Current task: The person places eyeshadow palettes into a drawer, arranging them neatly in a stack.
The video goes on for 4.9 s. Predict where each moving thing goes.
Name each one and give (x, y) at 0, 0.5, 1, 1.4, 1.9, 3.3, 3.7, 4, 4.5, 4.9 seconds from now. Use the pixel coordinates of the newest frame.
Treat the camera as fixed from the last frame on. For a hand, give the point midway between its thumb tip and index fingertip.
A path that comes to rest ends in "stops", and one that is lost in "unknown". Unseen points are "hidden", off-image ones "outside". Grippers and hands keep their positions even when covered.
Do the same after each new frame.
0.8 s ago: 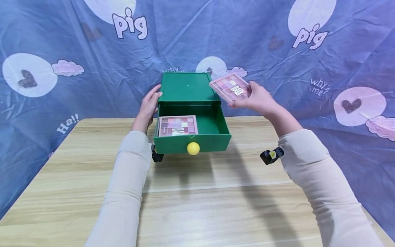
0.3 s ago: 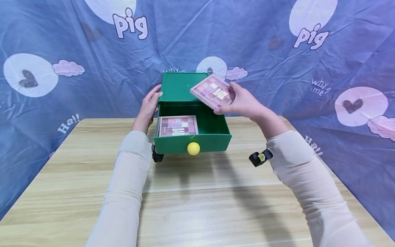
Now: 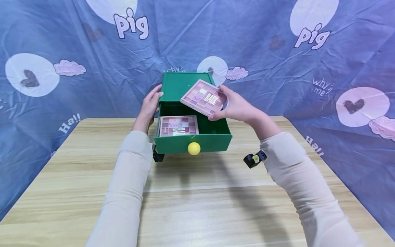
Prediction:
pink eyeshadow palette: (204, 99) (191, 109) (185, 116) (184, 119) (183, 121) (178, 124) stops
right hand: (217, 101) (206, 108) (199, 115) (198, 117) (196, 119) (190, 122) (189, 118) (189, 116) (194, 120) (204, 126)

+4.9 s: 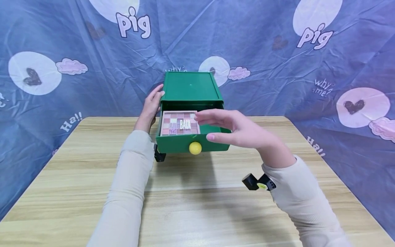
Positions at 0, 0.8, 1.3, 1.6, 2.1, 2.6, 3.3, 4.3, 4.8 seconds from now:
pink eyeshadow palette: (180, 123) (180, 123) (180, 123) (180, 123) (180, 123) (180, 122) (181, 116) (180, 107) (181, 103)
green drawer with yellow knob: (195, 139) (195, 139) (195, 139) (195, 139) (195, 139) (195, 137) (195, 128) (194, 115) (193, 110)
right hand: (206, 127) (205, 165) (196, 163) (194, 156) (194, 151) (193, 150) (193, 140) (193, 125) (192, 119)

